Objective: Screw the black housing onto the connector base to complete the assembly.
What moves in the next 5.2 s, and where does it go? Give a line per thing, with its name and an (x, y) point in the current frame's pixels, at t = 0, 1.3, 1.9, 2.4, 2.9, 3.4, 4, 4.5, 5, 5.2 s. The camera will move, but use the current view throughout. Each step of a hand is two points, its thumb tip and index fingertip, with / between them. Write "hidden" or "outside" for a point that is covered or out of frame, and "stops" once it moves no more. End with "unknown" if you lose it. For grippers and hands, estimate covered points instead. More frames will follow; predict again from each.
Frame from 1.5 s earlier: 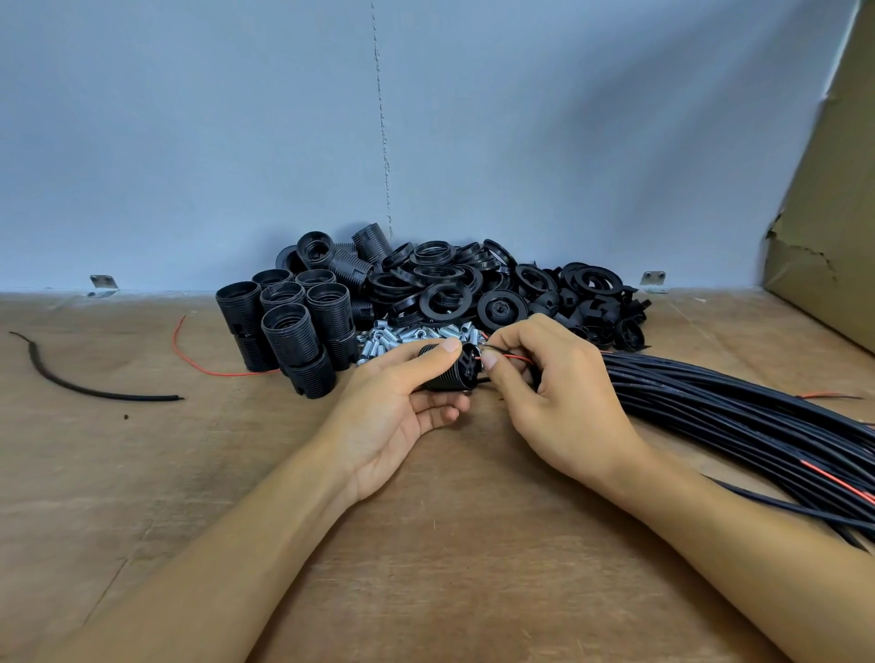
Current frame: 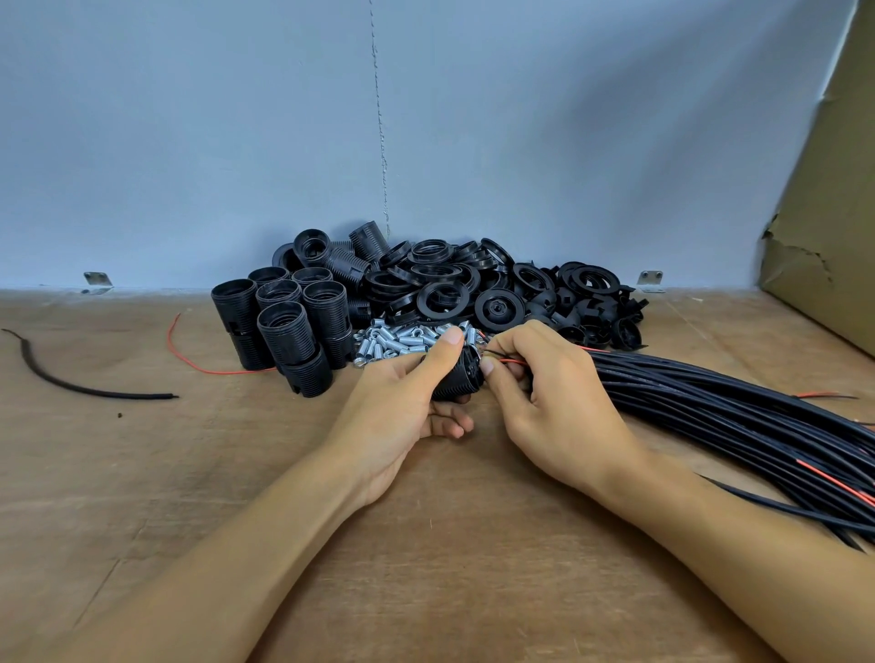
black threaded socket housing: (457, 373) (451, 374) (455, 374) (454, 368) (440, 366) (447, 364) stops
left hand: (460, 331)/(479, 374) (455, 343)/(472, 362) (460, 337)/(478, 362) (467, 341)/(469, 348) (431, 356)/(451, 339) (445, 353)/(460, 337) (445, 365)/(447, 336) (452, 376)/(447, 340) (448, 354)/(446, 335) (443, 341)/(455, 344)
right hand: (488, 362)/(486, 363) (484, 355)/(486, 364) (486, 348)/(498, 368) (483, 340)/(489, 369) (474, 356)/(473, 359) (479, 351)/(477, 355) (481, 360)/(481, 365) (484, 362)/(481, 373) (481, 350)/(476, 351) (481, 353)/(474, 349)

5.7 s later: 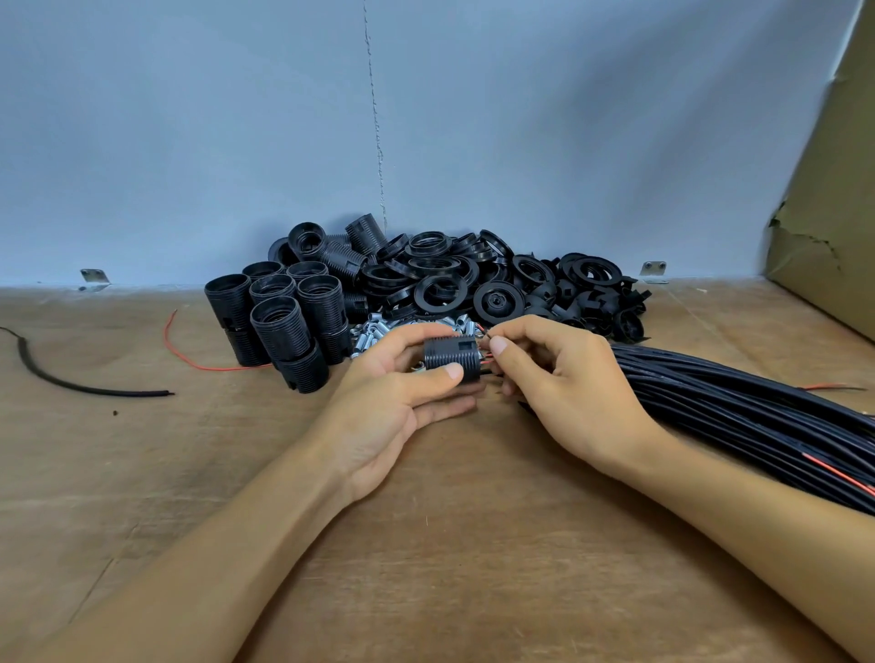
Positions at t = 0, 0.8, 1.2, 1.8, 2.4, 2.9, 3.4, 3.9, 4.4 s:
black threaded socket housing: (451, 360) (445, 370) (436, 378) (436, 382) (443, 379) (444, 378) (444, 378) (444, 378) (448, 373)
black cable with red and black wires: (492, 361) (524, 369) (518, 375) (520, 389) (525, 390) (527, 390) stops
left hand: (457, 379)/(455, 336) (443, 383)/(455, 340) (421, 385)/(436, 352) (414, 400)/(422, 360) (425, 402)/(444, 357) (429, 398)/(443, 356) (427, 400)/(443, 354) (431, 394)/(444, 351) (463, 380)/(470, 345)
right hand: (496, 340)/(482, 346) (490, 362)/(484, 358) (483, 368)/(483, 366) (475, 380)/(471, 380) (477, 377)/(476, 377) (481, 375)/(478, 377) (482, 375)/(479, 376) (483, 375)/(479, 375) (490, 372)/(488, 374)

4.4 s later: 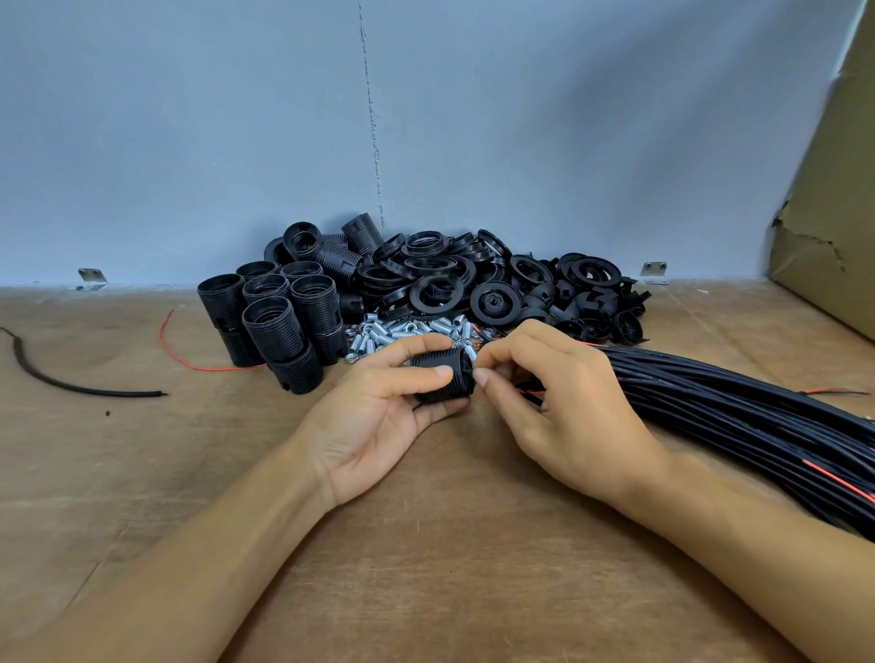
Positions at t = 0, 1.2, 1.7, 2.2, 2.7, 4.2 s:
black threaded socket housing: (442, 375) (443, 373) (447, 377) (445, 372) (426, 346) (417, 339)
black base cap with metal nipple: hidden hidden hidden hidden (526, 410) (491, 366)
black cable with red and black wires: (528, 391) (527, 382) (526, 390) (526, 383) (493, 365) (469, 362)
left hand: (457, 383)/(464, 346) (449, 376)/(454, 346) (458, 387)/(457, 357) (452, 372)/(452, 348) (426, 332)/(440, 328) (423, 330)/(431, 323)
right hand: (485, 374)/(482, 376) (488, 372)/(487, 375) (488, 380)/(490, 386) (486, 367)/(479, 367) (500, 419)/(497, 355) (484, 378)/(485, 346)

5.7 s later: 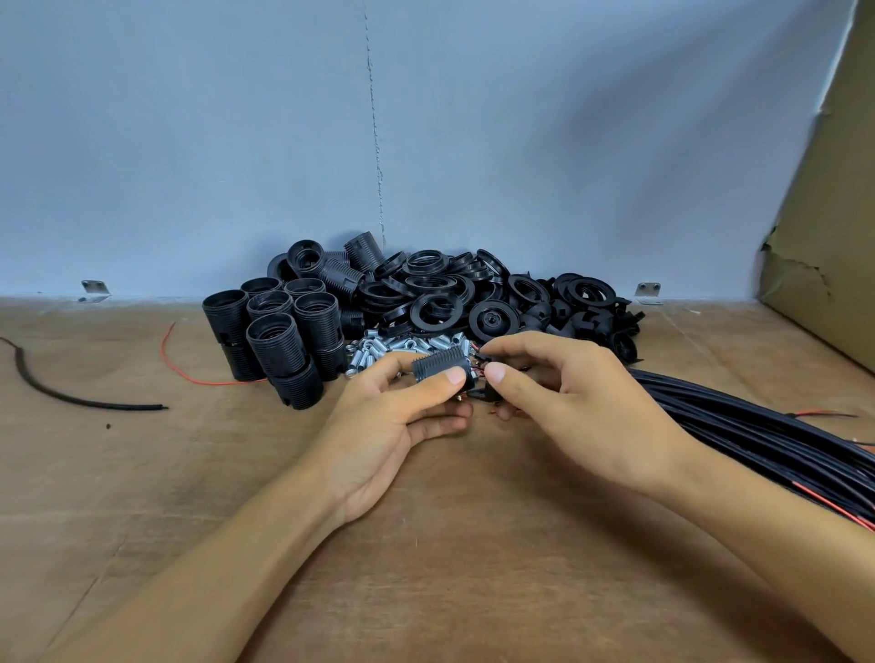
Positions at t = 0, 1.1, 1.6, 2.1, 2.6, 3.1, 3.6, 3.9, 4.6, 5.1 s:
black threaded socket housing: (442, 369) (439, 378) (444, 382) (442, 393) (449, 394) (453, 397) (447, 390) (454, 374) (450, 400) (453, 396)
black base cap with metal nipple: (489, 384) (489, 384) (492, 384) (482, 396) (486, 396) (490, 406) (487, 393) (487, 382) (478, 406) (483, 402)
black cable with red and black wires: (481, 373) (539, 398) (545, 397) (529, 409) (528, 415) (519, 425) (528, 410) hidden hidden hidden
left hand: (456, 379)/(455, 362) (467, 388)/(469, 353) (470, 395)/(473, 362) (487, 399)/(474, 378) (510, 394)/(469, 379) (496, 390)/(464, 390) (495, 366)/(478, 366) (498, 425)/(469, 332) (505, 426)/(456, 390) (488, 425)/(454, 387)
right hand: (491, 367)/(477, 351) (481, 404)/(475, 353) (486, 402)/(481, 355) (478, 423)/(470, 375) (475, 431)/(459, 365) (470, 431)/(505, 428) (478, 407)/(512, 419) (500, 359)/(524, 429) (487, 379)/(514, 442) (485, 383)/(507, 449)

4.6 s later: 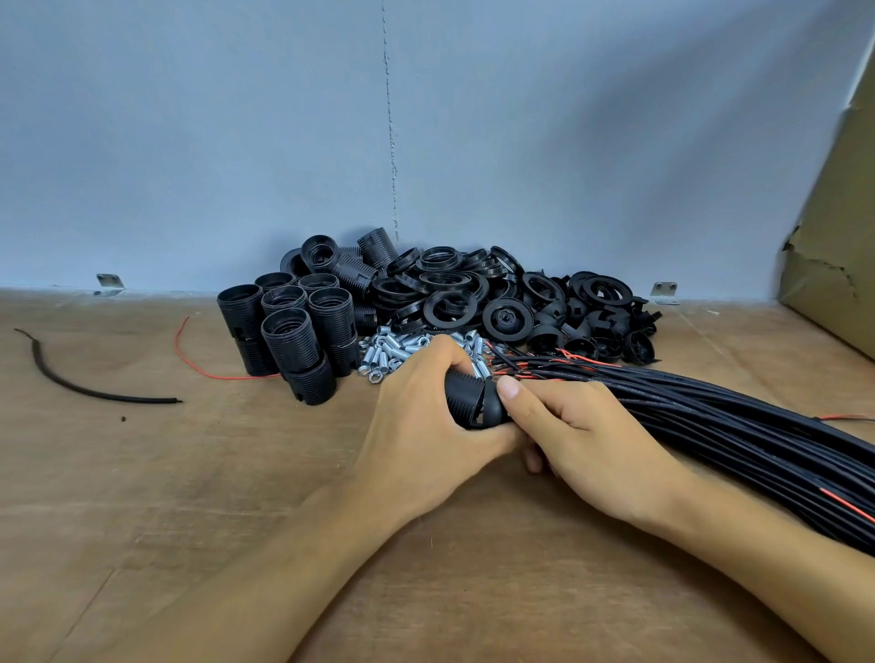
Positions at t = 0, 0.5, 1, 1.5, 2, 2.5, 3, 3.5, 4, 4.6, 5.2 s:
black threaded socket housing: (466, 398) (469, 394) (469, 386) (486, 391) (468, 377) (471, 380) (485, 366) stops
black base cap with metal nipple: (495, 405) (500, 401) (508, 382) (521, 381) (502, 374) (506, 378) (524, 372) (527, 378) (523, 372) stops
black cable with red and black wires: hidden hidden (565, 386) (555, 387) (556, 399) (555, 400) (582, 415) (569, 396) (560, 394) (562, 397) (567, 391)
black plastic shade ring: (450, 310) (450, 310) (450, 310) (450, 310) (449, 310) (457, 297) (457, 308) (468, 349) (455, 334) (453, 353) (460, 356)
left hand: (523, 425)/(472, 388) (503, 424)/(469, 385) (515, 421)/(483, 356) (519, 399)/(497, 386) (507, 391)/(476, 365) (505, 398)/(479, 366) (504, 391)/(483, 345) (495, 382)/(490, 357) (459, 351)/(474, 346) (445, 344)/(478, 363) (460, 348)/(482, 357)
right hand: (505, 377)/(531, 442) (503, 381)/(524, 448) (522, 361)/(529, 400) (536, 347)/(528, 351) (471, 324)/(442, 296) (473, 286)/(463, 279) (493, 303)/(481, 318) (510, 379)/(497, 320) (513, 393)/(502, 335) (515, 395)/(500, 338) (519, 387)/(504, 332)

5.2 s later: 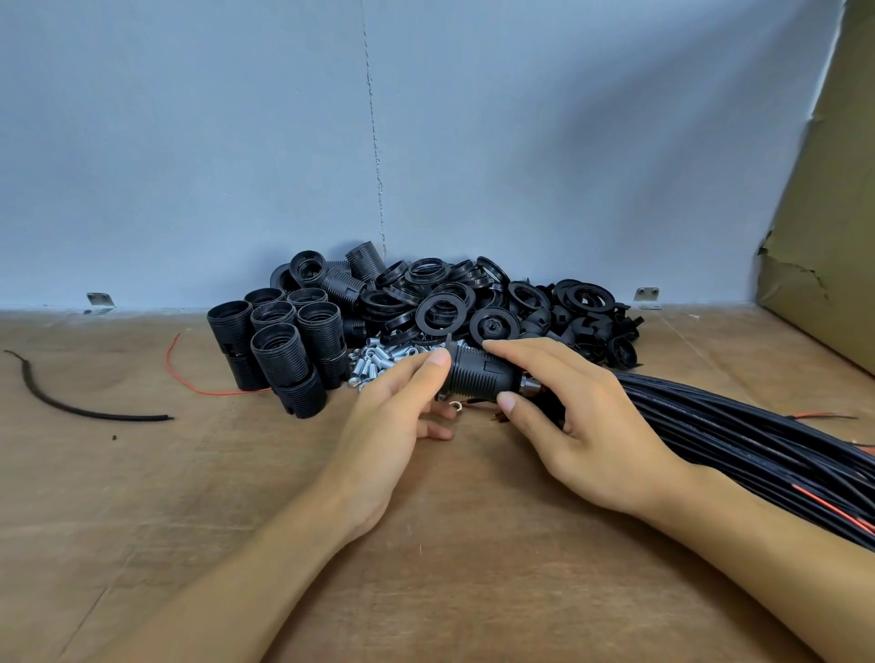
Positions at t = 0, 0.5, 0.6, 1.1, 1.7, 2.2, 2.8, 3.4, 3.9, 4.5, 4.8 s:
black threaded socket housing: (470, 372) (476, 372) (476, 371) (475, 379) (479, 367) (478, 367) (482, 363) (493, 357) (489, 364) (476, 374) (491, 358)
black base cap with metal nipple: (509, 379) (510, 376) (511, 373) (509, 379) (513, 371) (513, 370) (517, 368) (525, 362) (522, 369) (509, 378) (525, 361)
black cable with red and black wires: (550, 398) (552, 391) (552, 389) hidden hidden hidden hidden hidden hidden (553, 394) (564, 377)
black plastic shade ring: (446, 366) (452, 367) (451, 365) (451, 377) (453, 363) (453, 362) (456, 356) (468, 353) (464, 359) (453, 369) (470, 355)
left hand: (444, 359)/(468, 366) (435, 396)/(454, 347) (440, 387)/(451, 342) (436, 400)/(450, 341) (462, 400)/(446, 327) (470, 393)/(461, 346) (462, 358)/(447, 345) (458, 393)/(445, 353) (461, 386)/(445, 351) (462, 390)/(461, 363) (463, 409)/(446, 344)
right hand: (504, 395)/(488, 342) (509, 380)/(488, 338) (508, 379)/(487, 342) (510, 371)/(483, 351) (514, 366)/(491, 342) (516, 364)/(492, 340) (520, 361)/(496, 336) (529, 357)/(501, 333) (526, 361)/(499, 336) (498, 392)/(489, 347) (513, 373)/(500, 333)

